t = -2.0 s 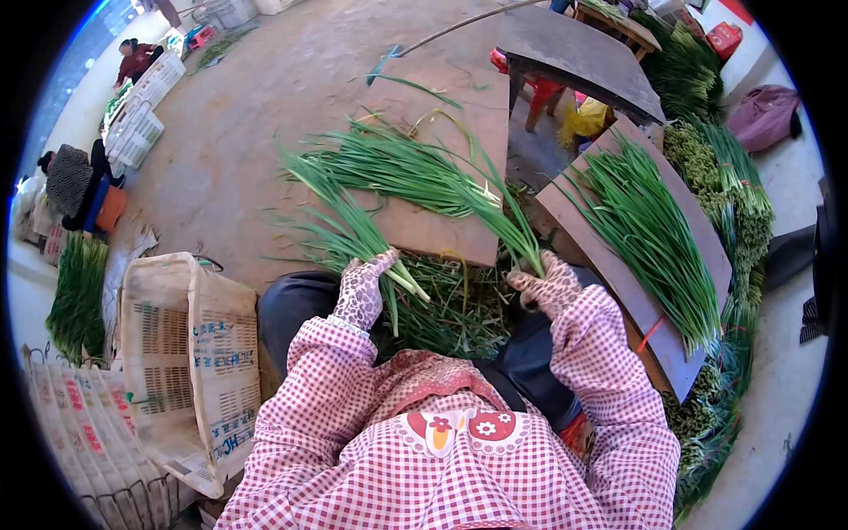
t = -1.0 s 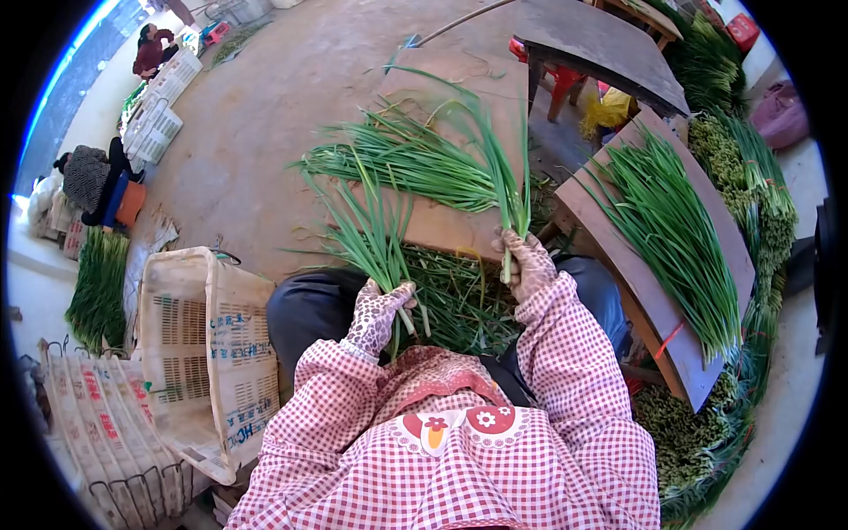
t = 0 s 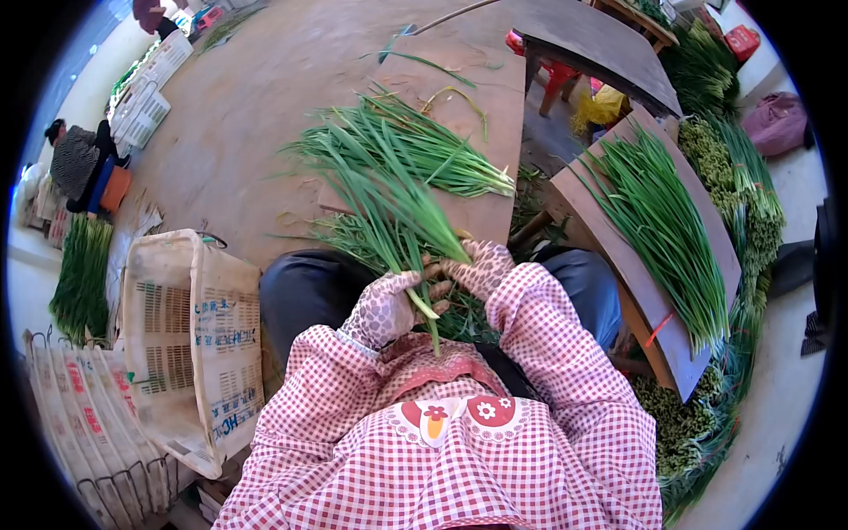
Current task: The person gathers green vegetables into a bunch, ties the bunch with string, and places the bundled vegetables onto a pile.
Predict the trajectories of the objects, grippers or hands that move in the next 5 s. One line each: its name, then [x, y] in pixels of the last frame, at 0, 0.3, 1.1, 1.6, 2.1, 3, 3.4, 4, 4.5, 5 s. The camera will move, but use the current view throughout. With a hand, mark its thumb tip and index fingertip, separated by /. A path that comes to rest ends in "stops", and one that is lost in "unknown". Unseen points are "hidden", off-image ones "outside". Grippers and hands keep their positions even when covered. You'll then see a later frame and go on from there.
bunch of green garlic stalks: [382, 228] [359, 240] [389, 216] [418, 219] [355, 207] [317, 176] [304, 183] [359, 163] [360, 155] [324, 156]
left hand: [416, 273]/[432, 261] [390, 301]/[403, 271] [428, 250]/[439, 228] [438, 267]/[452, 256] [392, 249]/[396, 228] [384, 198]/[382, 186] [371, 189]/[371, 179] [409, 193]/[414, 203] [400, 194]/[413, 193] [370, 184]/[372, 192]
right hand: [444, 261]/[435, 249] [493, 167]/[490, 167] [463, 277]/[457, 279] [443, 280]/[436, 277] [435, 283]/[438, 269] [485, 185]/[494, 174] [477, 151]/[490, 141] [453, 212]/[455, 195] [439, 255]/[444, 194] [430, 238]/[419, 230]

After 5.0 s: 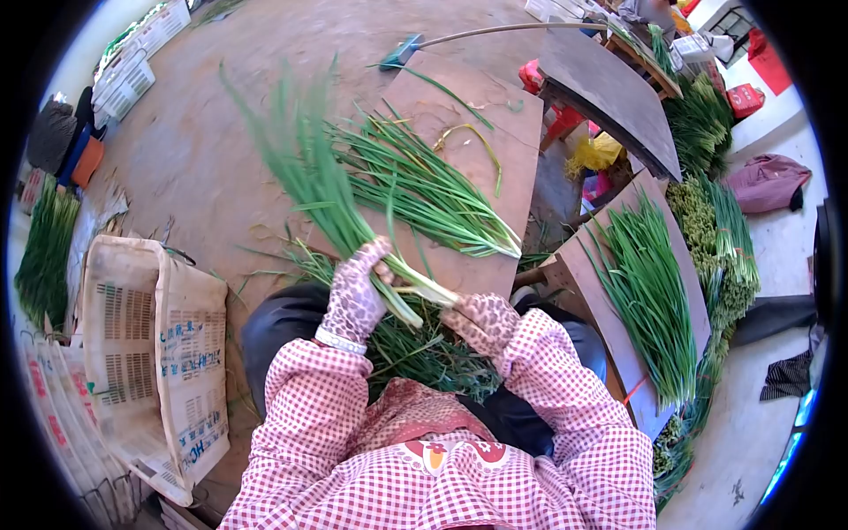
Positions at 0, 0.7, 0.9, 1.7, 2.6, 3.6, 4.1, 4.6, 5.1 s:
bunch of green garlic stalks: [329, 199] [324, 203] [302, 199] [290, 204] [376, 222] [341, 227] [310, 219] [299, 216] [366, 226]
left hand: [381, 242]/[382, 251] [391, 243]/[395, 247] [376, 244]/[381, 245] [360, 238]/[363, 237] [417, 280]/[427, 274] [380, 253]/[382, 232] [390, 263]/[380, 239] [353, 246]/[361, 234] [411, 277]/[420, 273]
right hand: [447, 318]/[433, 305] [438, 306]/[445, 289] [489, 400]/[490, 380] [485, 340]/[477, 337] [429, 328]/[427, 337] [519, 237]/[521, 230] [515, 231]/[518, 224] [541, 173]/[539, 168] [444, 350]/[439, 328]

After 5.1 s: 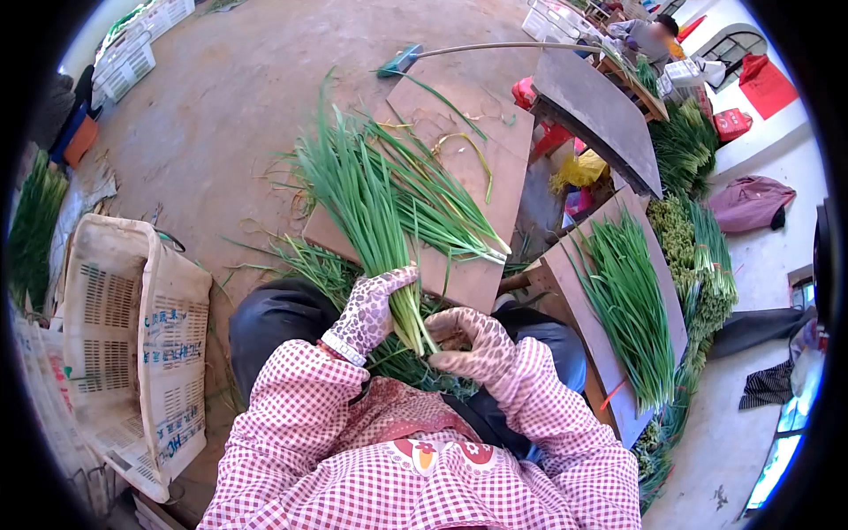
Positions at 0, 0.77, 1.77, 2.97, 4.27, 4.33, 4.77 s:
bunch of green garlic stalks: [366, 219] [276, 225] [302, 198] [238, 230] [302, 208] [306, 210] [404, 190]
loose green garlic stalks: [435, 201] [435, 201] [435, 201] [435, 201] [466, 181] [455, 184] [457, 233]
left hand: [406, 270]/[414, 268] [321, 226]/[318, 217] [382, 238]/[379, 223] [298, 229]/[293, 205] [370, 251]/[371, 235] [372, 253]/[372, 237] [432, 287]/[441, 257]
right hand: [437, 340]/[432, 320] [442, 339]/[440, 337] [504, 218]/[502, 221] [460, 362]/[460, 347] [495, 251]/[485, 257] [496, 258]/[488, 260] [487, 298]/[486, 279]

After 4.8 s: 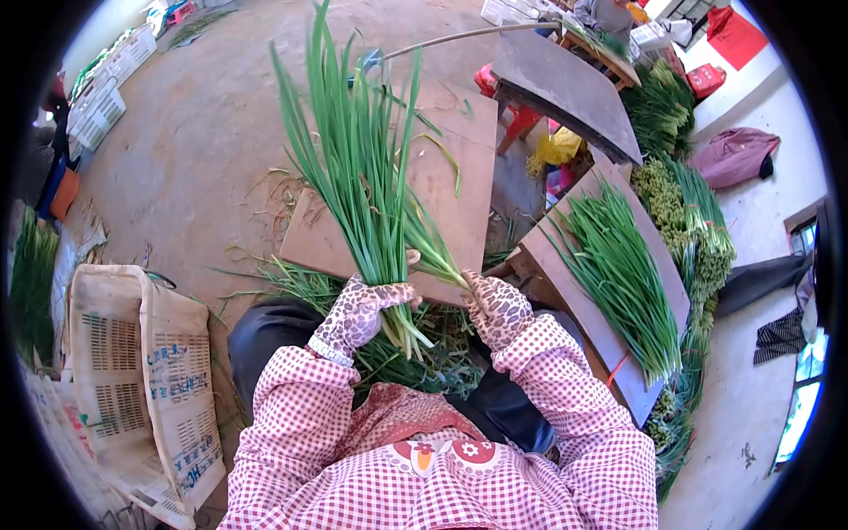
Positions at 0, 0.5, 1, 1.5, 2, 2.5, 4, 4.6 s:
bunch of green garlic stalks: [363, 199] [356, 216] [344, 216] [294, 222] [320, 201] [315, 251] [341, 230] [225, 248]
left hand: [404, 290]/[410, 258] [392, 292]/[400, 263] [390, 288]/[390, 259] [346, 263]/[346, 242] [377, 259]/[373, 237] [379, 295]/[375, 275] [400, 287]/[407, 272] [286, 243]/[284, 226]
right hand: [464, 292]/[462, 274] [471, 295]/[451, 302] [415, 280]/[406, 274] [439, 290]/[432, 295] [449, 321]/[465, 267] [442, 303]/[427, 316] [425, 283]/[423, 282] [479, 335]/[476, 334]

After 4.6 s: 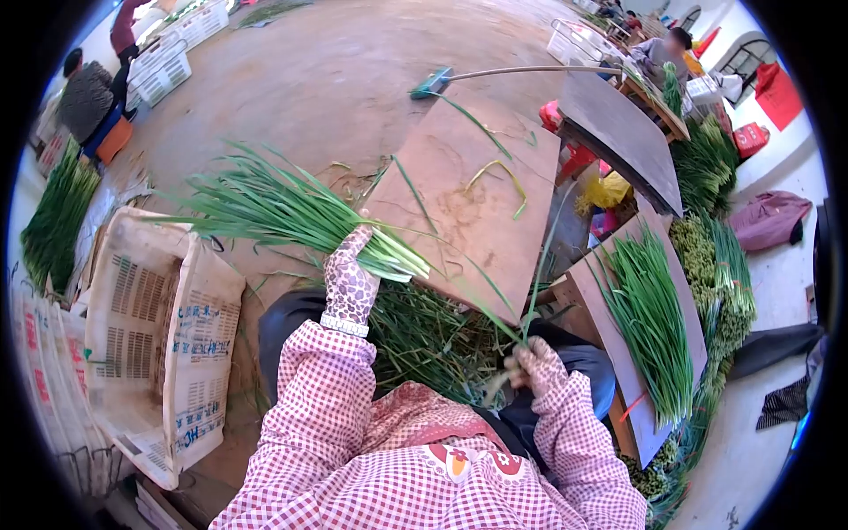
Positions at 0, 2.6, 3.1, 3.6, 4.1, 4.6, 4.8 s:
bunch of green garlic stalks: [302, 219] hidden hidden [446, 270] [442, 277] [453, 281] [452, 277]
left hand: [365, 227]/[364, 212] [464, 253]/[451, 253] [324, 123]/[323, 125] [452, 273]/[455, 267] [435, 265]/[421, 252] [446, 375]/[434, 358] [467, 385]/[460, 367]

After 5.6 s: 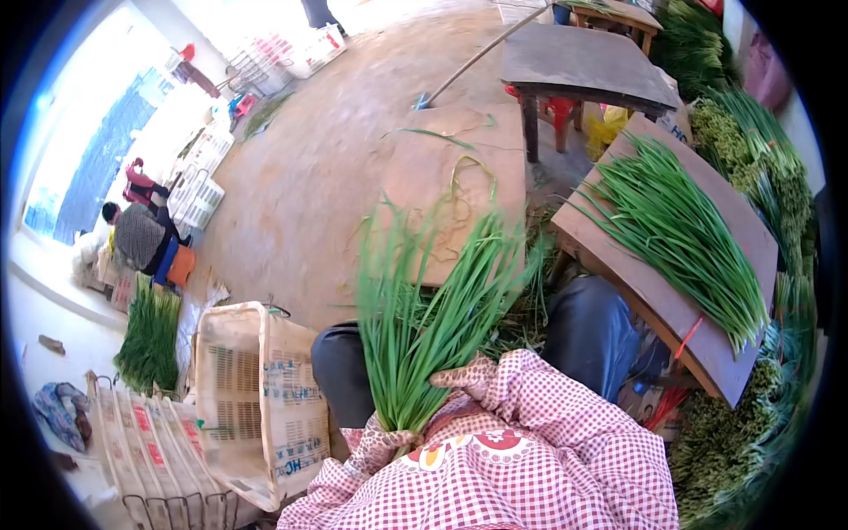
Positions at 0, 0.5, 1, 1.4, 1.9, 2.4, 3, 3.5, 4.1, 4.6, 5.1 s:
bunch of green garlic stalks: [421, 325] [411, 325] [417, 326] [423, 323] [385, 337] [385, 357] [343, 355] [266, 270] [286, 228] [268, 260] [393, 192]
left hand: [415, 432]/[414, 404] [412, 423]/[416, 405] [420, 417]/[419, 395] [422, 417]/[422, 394] [374, 422]/[371, 393] [389, 381]/[386, 353] [329, 413]/[325, 383] [272, 301]/[282, 287] [292, 261]/[301, 246] [301, 293]/[306, 288] [429, 247]/[439, 246]
right hand: [430, 373]/[419, 354] [502, 389]/[500, 380] [454, 308]/[448, 279] [439, 348]/[438, 324] [462, 278]/[460, 269] [435, 317]/[428, 299] [467, 304]/[473, 298] [463, 308]/[460, 278] [462, 136]/[462, 117] [473, 384]/[457, 359] [471, 281]/[469, 292]

